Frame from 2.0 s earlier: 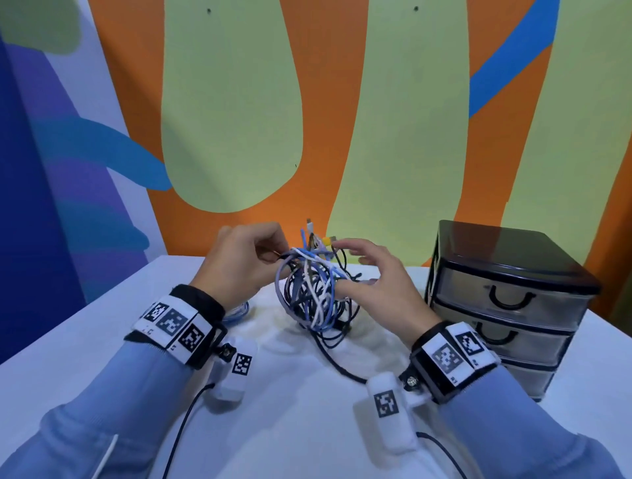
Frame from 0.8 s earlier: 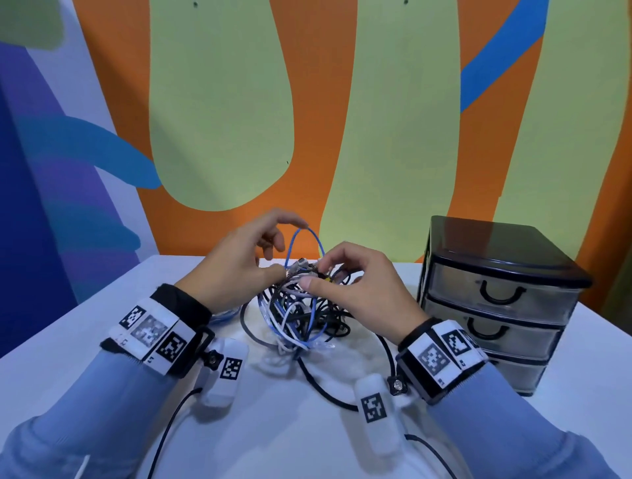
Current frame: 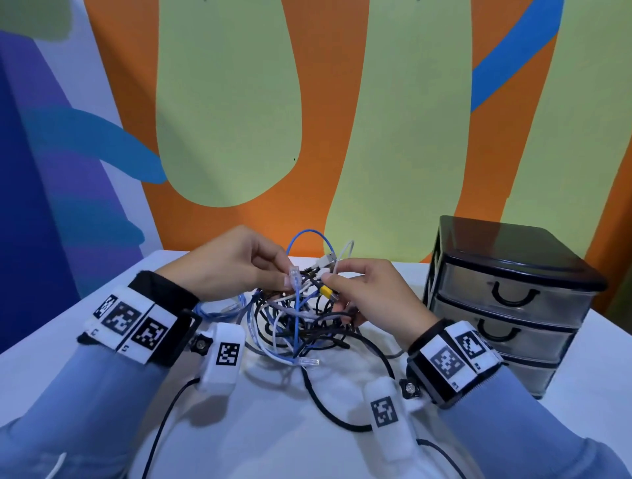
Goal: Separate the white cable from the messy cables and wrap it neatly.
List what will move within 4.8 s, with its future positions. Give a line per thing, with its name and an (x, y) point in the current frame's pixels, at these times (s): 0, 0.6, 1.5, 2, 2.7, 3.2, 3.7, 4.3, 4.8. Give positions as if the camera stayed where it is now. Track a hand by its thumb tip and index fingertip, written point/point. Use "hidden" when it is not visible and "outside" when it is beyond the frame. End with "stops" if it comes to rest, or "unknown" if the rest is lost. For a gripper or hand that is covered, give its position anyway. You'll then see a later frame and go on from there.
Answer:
tangled bundle of black, blue and grey cables: (299, 318) (302, 317) (305, 313) (306, 308) (307, 315) (312, 318) (315, 305) (308, 301) (306, 302)
white cable: (308, 291) (320, 283) (325, 274) (322, 258) (321, 258) (334, 261) (328, 250) (314, 255) (300, 259)
left hand: (292, 283)/(295, 286) (291, 281)/(294, 280) (306, 242)/(300, 268) (276, 240)/(279, 248) (297, 249)/(318, 232) (320, 280)/(324, 278) (312, 255)/(307, 254) (283, 221)/(277, 225) (290, 285)/(280, 285)
right hand: (323, 272)/(324, 278) (325, 280)/(325, 272) (333, 268)/(336, 267) (342, 254)/(349, 273) (327, 261)/(329, 262) (336, 268)/(332, 268) (350, 268)/(347, 248) (337, 254)/(340, 270) (347, 249)/(339, 237)

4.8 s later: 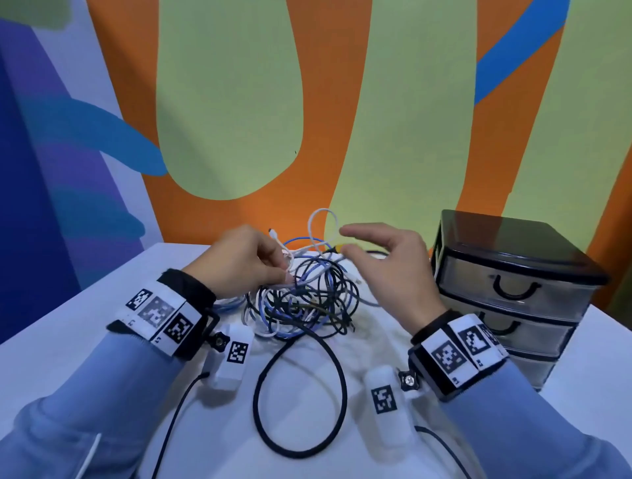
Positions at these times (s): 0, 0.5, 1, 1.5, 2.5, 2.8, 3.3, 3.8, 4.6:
tangled bundle of black, blue and grey cables: (306, 294) (301, 294) (301, 294) (300, 295) (302, 299) (288, 288) (294, 291) (292, 292) (296, 296)
white cable: (301, 252) (284, 274) (281, 272) (292, 271) (338, 258) (249, 241) (246, 235) (243, 241) (277, 247)
left hand: (290, 278)/(280, 278) (263, 286)/(269, 289) (279, 296)/(279, 284) (268, 289)/(279, 284) (328, 247)/(334, 241) (292, 212)/(299, 217) (291, 215)/(303, 219) (290, 217)/(301, 215) (312, 248)/(329, 229)
right hand: (348, 242)/(340, 230) (352, 299)/(346, 305) (347, 311)/(336, 307) (334, 331)/(325, 303) (345, 222)/(326, 253) (347, 252)/(333, 245) (322, 262)/(323, 256) (347, 257)/(318, 240) (327, 247)/(317, 242)

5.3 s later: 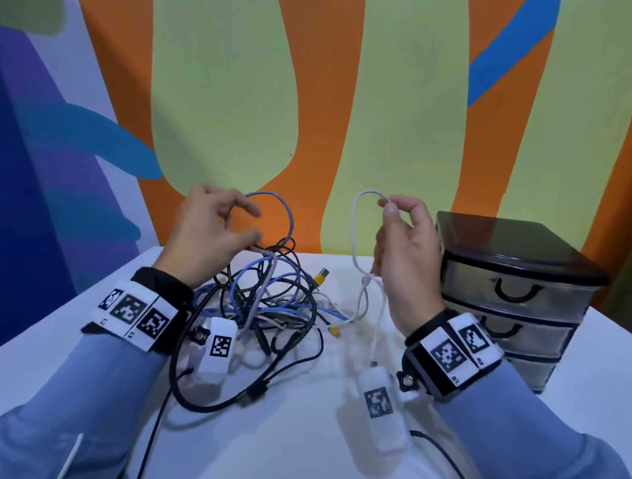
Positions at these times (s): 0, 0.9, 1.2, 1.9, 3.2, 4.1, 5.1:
tangled bundle of black, blue and grey cables: (269, 301) (284, 316) (278, 330) (308, 314) (326, 312) (326, 312) (327, 294)
white cable: (360, 242) (309, 247) (298, 207) (281, 255) (360, 209) (286, 213) (258, 214)
left hand: (258, 234)/(259, 220) (315, 233)/(317, 223) (274, 177)/(276, 180) (255, 235)/(236, 258) (352, 202)/(348, 213) (262, 210)/(269, 226) (214, 203)/(226, 210)
right hand: (393, 207)/(382, 208) (323, 232)/(325, 232) (287, 287)/(303, 276) (338, 227)/(320, 232) (365, 209)/(373, 209) (309, 248)/(301, 233) (339, 277)/(315, 280)

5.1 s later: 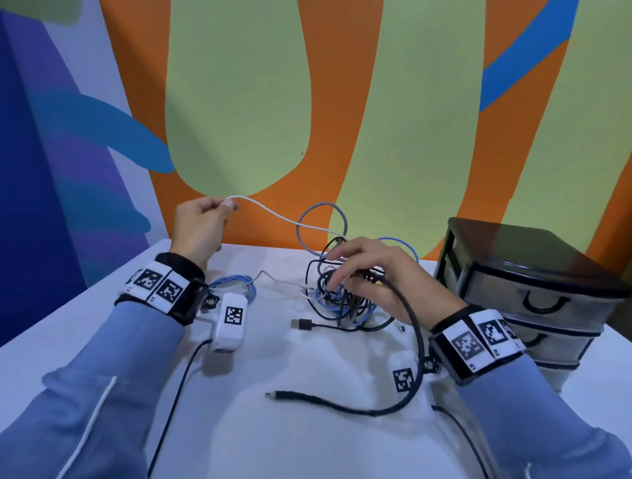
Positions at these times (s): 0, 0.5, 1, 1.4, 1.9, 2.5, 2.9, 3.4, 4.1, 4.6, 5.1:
tangled bundle of black, blue and grey cables: (344, 294) (344, 292) (350, 305) (338, 311) (337, 303) (346, 283) (334, 295) (352, 296) (365, 315) stops
white cable: (272, 212) (303, 224) (343, 257) (341, 247) (274, 190) (347, 232) (319, 207) (291, 174) (337, 194) (372, 183) (424, 264)
left hand: (229, 200)/(241, 207) (281, 186)/(294, 188) (337, 262)/(339, 259) (332, 233)/(335, 234) (226, 148)/(234, 150) (368, 233)/(361, 227) (300, 184)/(301, 200) (257, 153)/(265, 173) (299, 199)/(297, 200) (327, 184)/(332, 181) (394, 328)/(345, 344)
right hand: (351, 277)/(329, 280) (364, 256)/(352, 239) (365, 261)/(351, 234) (341, 264)/(333, 254) (350, 273)/(346, 261) (364, 246)/(353, 234) (348, 291)/(330, 293) (385, 260)/(362, 233) (378, 198)/(377, 225) (415, 187)/(405, 209) (429, 188)/(398, 172)

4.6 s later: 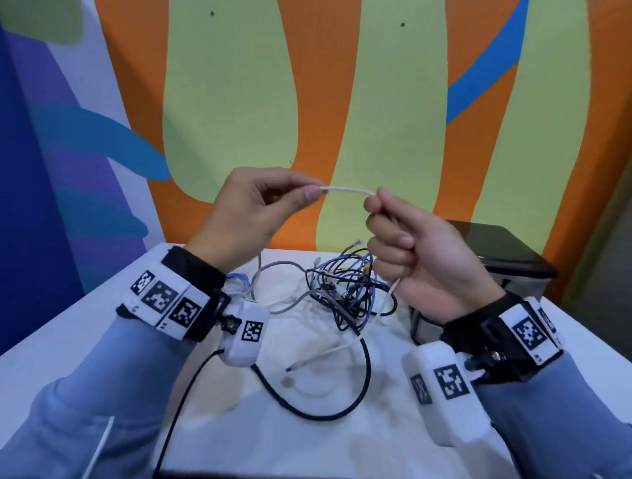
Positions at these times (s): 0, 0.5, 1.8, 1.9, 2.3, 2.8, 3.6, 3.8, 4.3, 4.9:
white cable: (348, 190) (387, 252) (397, 304) (392, 312) (362, 323) (378, 335) (403, 328) (396, 334) (363, 401) (358, 412)
left hand: (312, 191)/(316, 188) (363, 300)/(327, 314) (388, 341)/(350, 365) (381, 301)/(355, 328) (314, 247)/(317, 265) (344, 341)/(331, 377) (342, 373)/(361, 395) (374, 401)/(345, 441) (319, 323)/(314, 312) (347, 361)/(363, 356)
right hand: (381, 193)/(372, 209) (390, 194)/(367, 181) (388, 250)/(366, 226) (375, 266)/(345, 256) (400, 288)/(389, 315) (422, 287)/(368, 265) (440, 282)/(395, 255) (401, 294)/(372, 267) (385, 365)/(383, 414) (399, 353)/(405, 406)

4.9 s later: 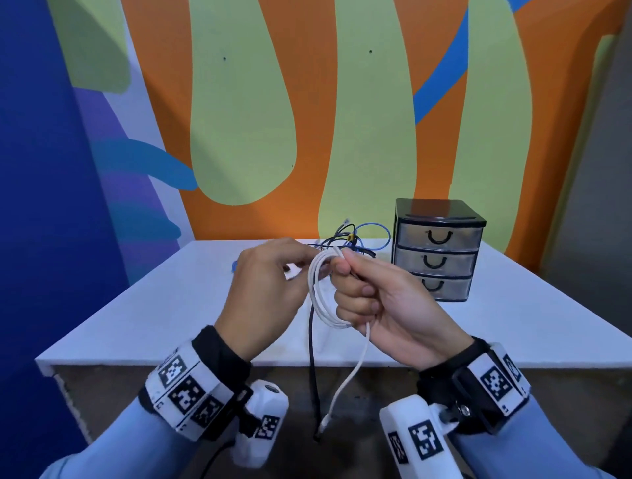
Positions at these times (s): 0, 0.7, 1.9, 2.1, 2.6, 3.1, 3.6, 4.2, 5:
white cable: (329, 287) (319, 294) (340, 276) (335, 276) (327, 274) (321, 241) (335, 219) (334, 219) (321, 218)
left hand: (324, 266)/(332, 262) (319, 274)/(314, 266) (307, 274)/(309, 270) (307, 277)/(317, 270) (309, 269)/(307, 253) (303, 249)/(297, 227) (288, 235)/(296, 240) (321, 205)/(324, 206) (321, 224)/(319, 213)
right hand: (348, 251)/(349, 272) (330, 262)/(328, 283) (366, 244)/(368, 266) (360, 247)/(356, 269) (349, 248)/(340, 275) (346, 220)/(342, 238) (354, 202)/(351, 212) (351, 203)/(346, 214) (334, 203)/(332, 210)

